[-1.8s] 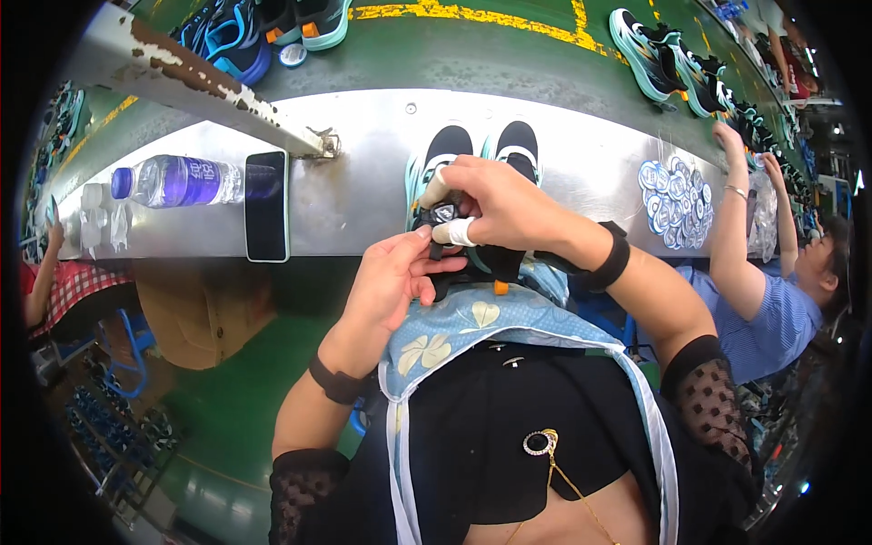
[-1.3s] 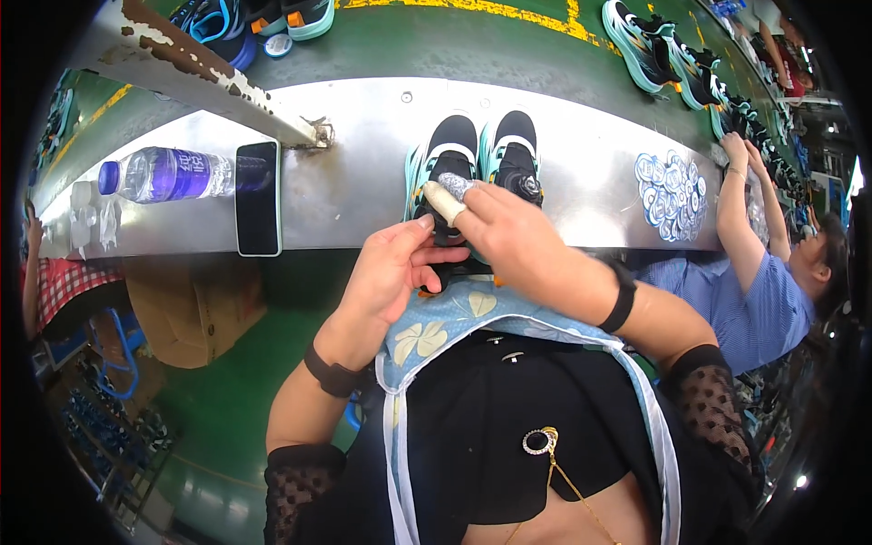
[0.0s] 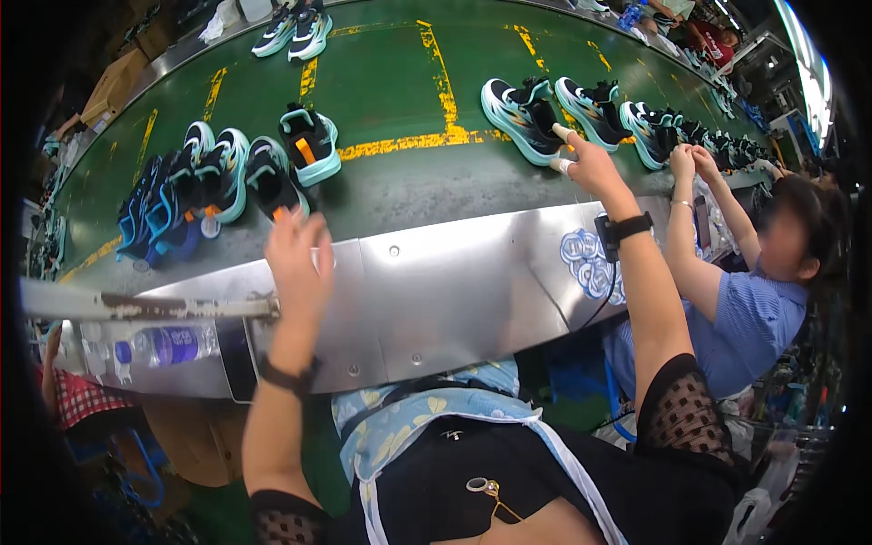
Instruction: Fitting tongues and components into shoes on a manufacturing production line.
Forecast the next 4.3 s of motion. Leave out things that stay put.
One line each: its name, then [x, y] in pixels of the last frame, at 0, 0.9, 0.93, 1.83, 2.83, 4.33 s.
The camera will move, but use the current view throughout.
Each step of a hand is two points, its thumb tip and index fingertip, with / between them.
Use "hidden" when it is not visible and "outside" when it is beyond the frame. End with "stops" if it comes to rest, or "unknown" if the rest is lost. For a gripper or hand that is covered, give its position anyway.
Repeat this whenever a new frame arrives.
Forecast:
black and mint sneaker: [518, 123] [441, 233] [424, 262] [356, 307] [365, 307] [392, 308]
black and mint sneaker: [545, 114] [507, 201] [491, 221] [437, 323] [439, 336] [471, 330]
left hand: [324, 243]/[318, 221] [432, 306]/[403, 268] [429, 310]/[394, 269] [403, 353]/[413, 358] [338, 319]/[327, 304] [432, 383]/[422, 364]
right hand: [551, 163]/[554, 131] [507, 253]/[518, 231] [485, 294]/[494, 269] [462, 324]/[418, 311] [392, 284]/[349, 252] [479, 343]/[461, 318]

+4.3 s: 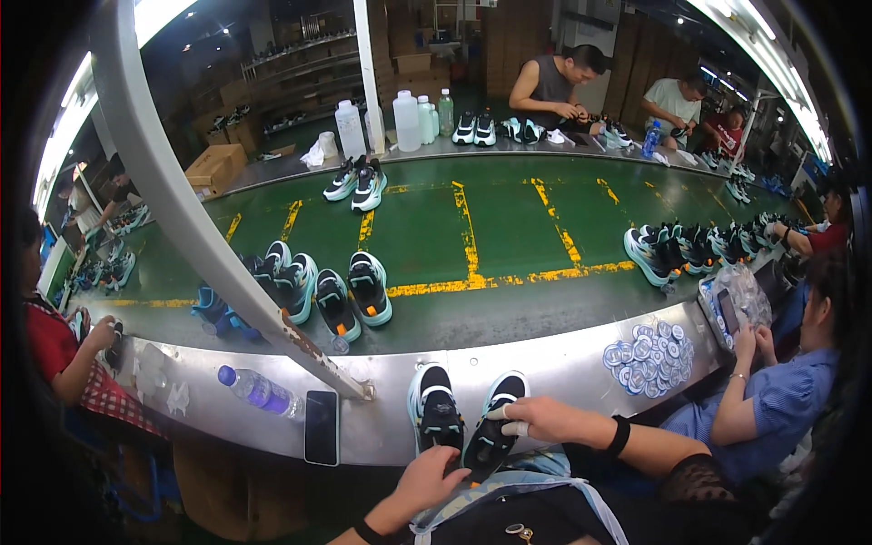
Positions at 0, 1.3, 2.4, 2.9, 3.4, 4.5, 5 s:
black and mint sneaker: [436, 411] [458, 420] [475, 419] [476, 421] [476, 421] [484, 429] [479, 428]
black and mint sneaker: [496, 422] [506, 420] [522, 417] [537, 410] [540, 405] [524, 396] [524, 396]
left hand: [460, 470]/[455, 455] [470, 426]/[474, 408] [481, 425]/[482, 407] [514, 426]/[527, 433] [523, 428]/[538, 434] [491, 436]/[492, 409] [491, 436]/[475, 416]
right hand: [502, 435]/[491, 417] [507, 433]/[512, 411] [521, 421]/[525, 406] [525, 429]/[521, 415] [548, 417]/[537, 399] [494, 397]/[480, 382] [493, 397]/[476, 378]

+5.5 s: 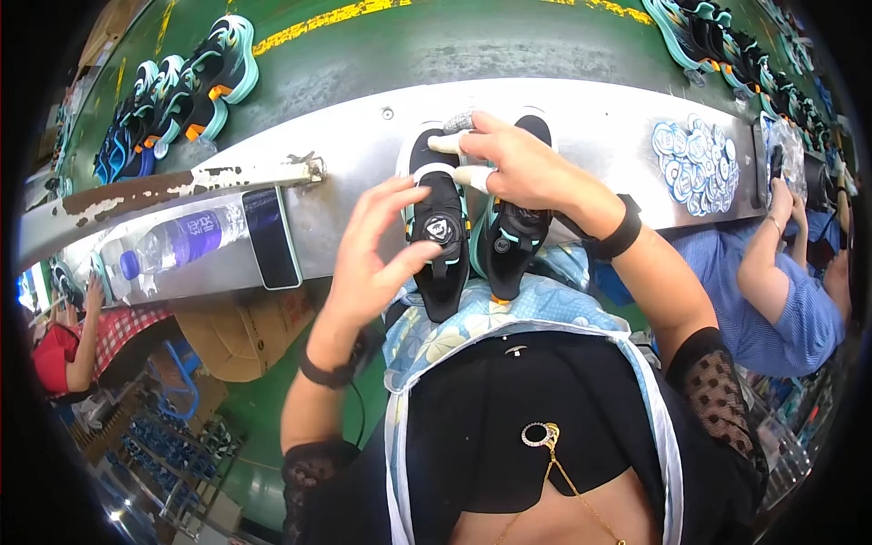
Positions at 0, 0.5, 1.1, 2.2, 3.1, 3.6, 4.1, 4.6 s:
black and mint sneaker: [437, 225] [433, 215] [436, 220] [372, 85] [300, 21] stops
black and mint sneaker: [514, 215] [514, 215] [514, 215] [461, 41] outside stops
black and mint sneaker: [677, 34] [677, 34] [677, 34] [677, 34] [523, 92] [452, 145] stops
black and mint sneaker: [704, 37] [704, 37] [704, 37] [704, 37] [610, 84] [547, 177] [551, 202] [536, 198]
left hand: [426, 252]/[424, 219] [411, 238]/[445, 242] [414, 236]/[442, 242] [397, 27]/[380, 52] [499, 175]/[459, 133] [514, 237]/[523, 224] [513, 238]/[517, 241] [507, 215]/[514, 226]
right hand: [462, 171]/[438, 142] [435, 248]/[427, 228] [467, 243]/[433, 215] [652, 109]/[642, 80] [580, 160]/[585, 126] [592, 172]/[565, 120] [574, 206]/[540, 181] [547, 219]/[523, 187]

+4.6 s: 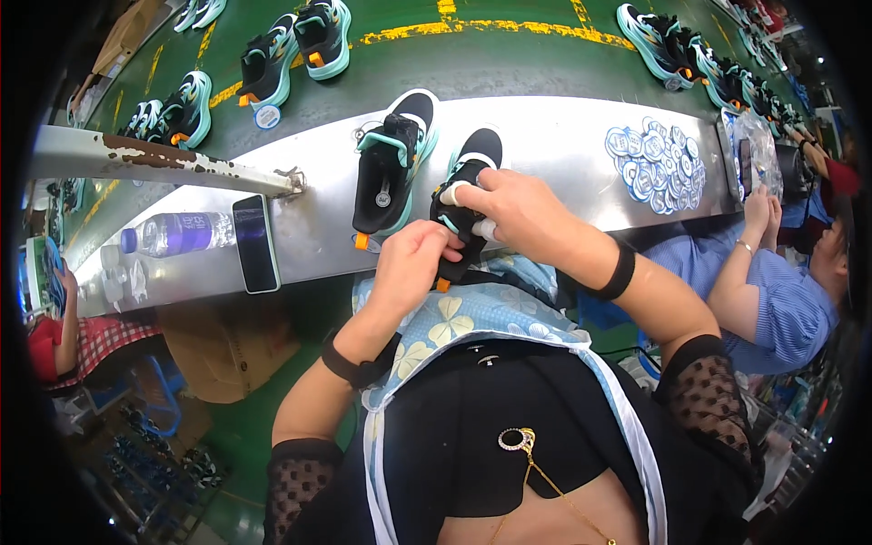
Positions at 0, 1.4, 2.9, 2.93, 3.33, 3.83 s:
black and mint sneaker: [392, 166] [415, 173] [439, 217] [439, 217] [443, 213] [445, 210]
black and mint sneaker: [463, 204] [470, 226] [501, 215] [501, 215] [506, 213] [509, 211]
left hand: [440, 226]/[451, 238] [408, 198]/[402, 209] [446, 231]/[456, 214] stops
right hand: [483, 229]/[454, 198] [439, 198]/[411, 170] [507, 229]/[519, 197] [504, 226]/[517, 196] [505, 225]/[517, 200] [511, 221]/[513, 188]

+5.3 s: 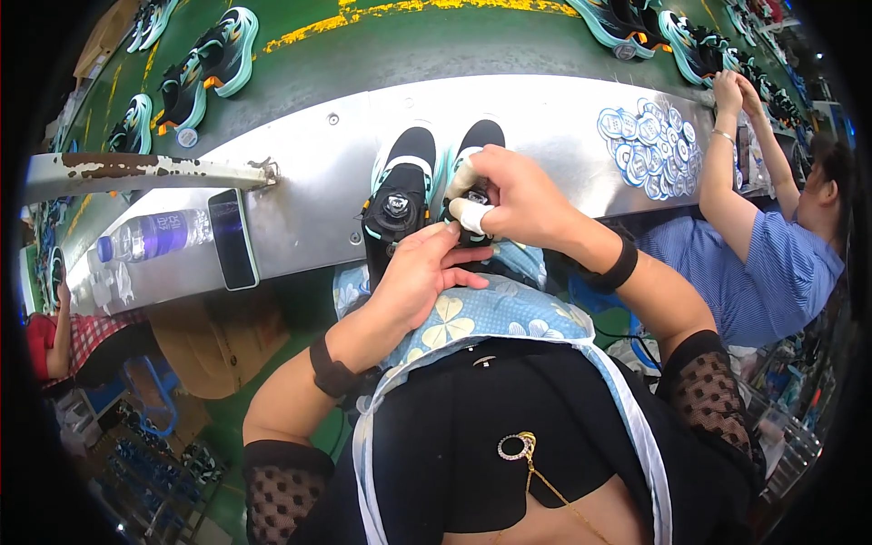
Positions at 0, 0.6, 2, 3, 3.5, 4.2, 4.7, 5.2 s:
black and mint sneaker: [399, 202] [399, 202] [385, 202] [365, 186] [365, 189] [373, 182] [410, 170] [393, 58]
black and mint sneaker: [473, 191] [463, 180] [437, 181] [437, 181] [437, 181] [437, 181] [475, 180] [452, 97]
left hand: [453, 222]/[479, 225] [458, 220]/[482, 227] [405, 234]/[418, 186] [370, 228]/[368, 185] [411, 229]/[380, 170] [430, 238]/[383, 168] [464, 280]/[470, 247] [404, 109]/[397, 126]
right hand: [458, 211]/[457, 191] [478, 205]/[487, 187] [424, 173]/[404, 149] [414, 162]/[406, 143] [391, 221]/[383, 186] [408, 203]/[419, 184] [512, 182]/[507, 173] [575, 62]/[571, 45]

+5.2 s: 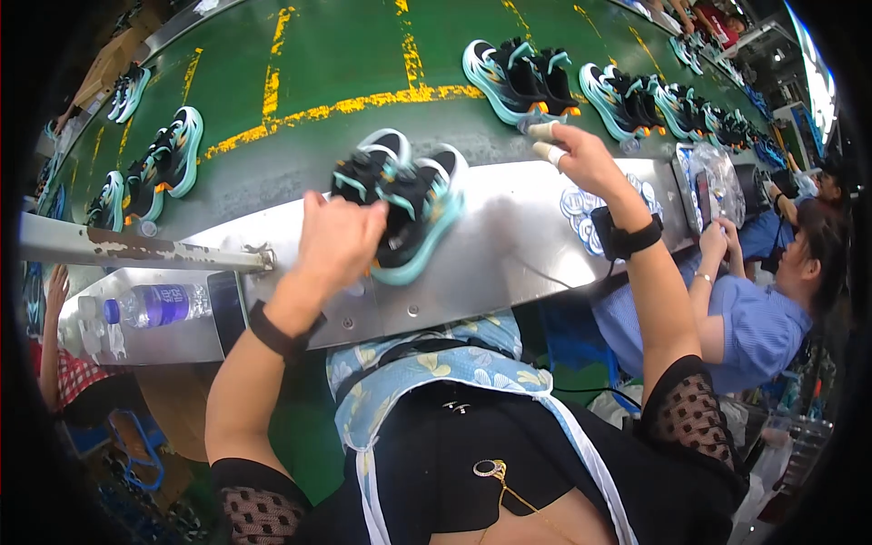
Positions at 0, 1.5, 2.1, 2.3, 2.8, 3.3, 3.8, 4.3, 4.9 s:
black and mint sneaker: [365, 184] [234, 160] stops
black and mint sneaker: [420, 215] [300, 133] stops
black and mint sneaker: [500, 84] [500, 84] [500, 84] [500, 84] [387, 250] [386, 239] [375, 300] [388, 310] [401, 292]
black and mint sneaker: [548, 82] [436, 278] [430, 288] [430, 296] [429, 310] [429, 310] [446, 297] [451, 294] [456, 291]
left hand: [378, 215]/[372, 228] [420, 332]/[420, 333] [430, 319]/[435, 327] [399, 308]/[401, 308] [355, 243]/[352, 245] [391, 270]/[378, 269] [355, 280]/[370, 284] [393, 328]/[396, 312] [403, 302]/[410, 280]
right hand: [536, 153]/[532, 135] [447, 300]/[412, 272] [444, 307]/[439, 282] [450, 277]/[443, 253] [415, 253]/[384, 229] [400, 250]/[411, 233] [465, 310]/[447, 285] [458, 301]/[470, 279] [464, 295]/[472, 271]

